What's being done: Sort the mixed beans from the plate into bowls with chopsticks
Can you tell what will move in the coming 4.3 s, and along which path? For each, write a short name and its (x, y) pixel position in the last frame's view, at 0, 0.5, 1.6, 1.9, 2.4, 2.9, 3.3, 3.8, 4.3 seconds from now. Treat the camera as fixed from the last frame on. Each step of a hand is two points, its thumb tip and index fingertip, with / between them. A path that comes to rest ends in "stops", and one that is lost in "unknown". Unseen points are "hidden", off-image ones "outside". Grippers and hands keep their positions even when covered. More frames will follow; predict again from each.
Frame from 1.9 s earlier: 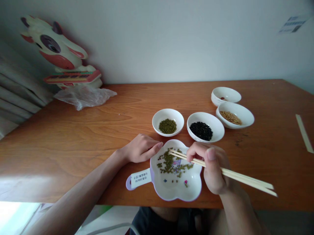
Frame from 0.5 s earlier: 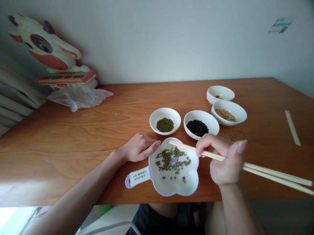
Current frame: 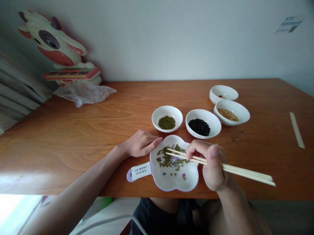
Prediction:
pair of wooden chopsticks: (221, 166) (218, 165) (230, 148) (224, 159) (216, 160) (217, 161) (217, 162) (220, 160) (235, 146)
right hand: (212, 148)/(191, 164) (209, 145)/(190, 162) (247, 126)/(198, 142) (220, 139)/(193, 160) (204, 140)/(188, 159) (206, 143)/(189, 160) (206, 143)/(189, 159) (213, 141)/(191, 160) (245, 122)/(200, 139)

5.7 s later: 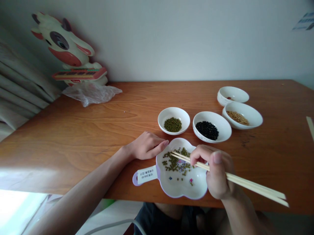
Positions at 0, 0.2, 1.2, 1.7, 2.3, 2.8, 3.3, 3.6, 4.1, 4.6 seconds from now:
pair of wooden chopsticks: (228, 176) (231, 177) (240, 182) (234, 181) (234, 184) (234, 184) (236, 152) (243, 168) (245, 174) (244, 174)
right hand: (215, 155)/(194, 170) (218, 155)/(196, 171) (245, 163)/(208, 177) (228, 163)/(200, 176) (226, 165)/(198, 177) (230, 163)/(200, 177) (264, 131)/(204, 142) (278, 153)/(218, 161) (239, 152)/(208, 167) (235, 152)/(206, 166)

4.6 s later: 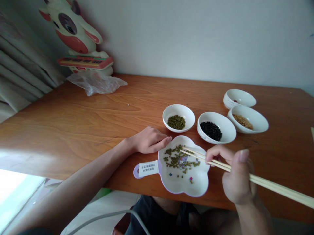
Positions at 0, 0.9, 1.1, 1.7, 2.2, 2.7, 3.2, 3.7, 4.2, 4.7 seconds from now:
pair of wooden chopsticks: (248, 176) (250, 173) (253, 163) (253, 167) (246, 172) (243, 169) (259, 169) (257, 174) (255, 181) (255, 179)
white and purple flower-shaped plate with handle: (183, 166) (183, 166) (183, 166) (183, 166) (183, 166) (183, 166) (188, 171) stops
left hand: (170, 142)/(160, 148) (170, 141)/(160, 148) (171, 141)/(160, 148) (176, 136)/(164, 145) (182, 137)/(168, 145) (177, 134)/(164, 144) (169, 144)/(162, 155) (171, 143)/(165, 154) (169, 145)/(163, 157) (169, 146)/(163, 158)
right hand: (242, 155)/(208, 166) (269, 157)/(215, 164) (293, 145)/(216, 148) (283, 151)/(221, 157) (242, 151)/(208, 163) (237, 150)/(207, 164) (277, 153)/(221, 161) (263, 158)/(217, 168) (266, 166)/(222, 175) (251, 161)/(216, 173)

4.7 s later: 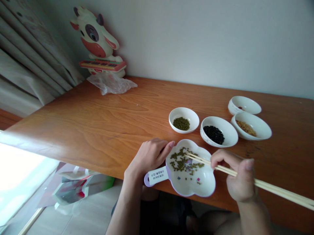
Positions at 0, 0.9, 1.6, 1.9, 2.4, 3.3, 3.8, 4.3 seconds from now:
pair of wooden chopsticks: (250, 180) (246, 182) (276, 187) (255, 164) (271, 193) (262, 190) (261, 179) (241, 161)
right hand: (247, 163)/(215, 172) (245, 162)/(216, 174) (291, 162)/(227, 166) (276, 143)/(220, 147) (288, 176)/(231, 178) (264, 171)/(224, 180) (302, 167)/(229, 171) (276, 146)/(216, 149)

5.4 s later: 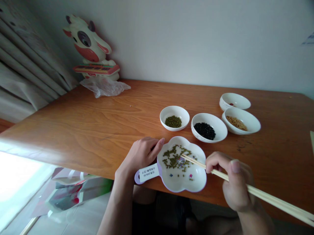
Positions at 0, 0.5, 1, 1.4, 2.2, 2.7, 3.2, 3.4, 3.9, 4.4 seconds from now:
pair of wooden chopsticks: (247, 187) (245, 186) (236, 151) (236, 163) (236, 182) (238, 184) (243, 185) (247, 188) (237, 169) (229, 151)
right hand: (234, 164)/(210, 177) (239, 164)/(212, 178) (280, 138)/(215, 142) (277, 150)/(214, 156) (240, 167)/(209, 178) (245, 171)/(211, 179) (235, 164)/(207, 177) (237, 165)/(208, 177) (271, 158)/(213, 167) (258, 141)/(206, 144)

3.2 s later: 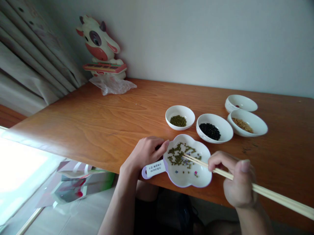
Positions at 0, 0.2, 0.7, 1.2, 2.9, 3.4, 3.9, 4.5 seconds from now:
pair of wooden chopsticks: (249, 185) (254, 187) (244, 168) (235, 151) (243, 180) (233, 146) (238, 176) (239, 176)
right hand: (242, 163)/(212, 176) (244, 164)/(213, 176) (280, 158)/(218, 166) (266, 141)/(211, 144) (253, 164)/(213, 176) (263, 129)/(211, 137) (255, 164)/(213, 174) (244, 160)/(210, 174)

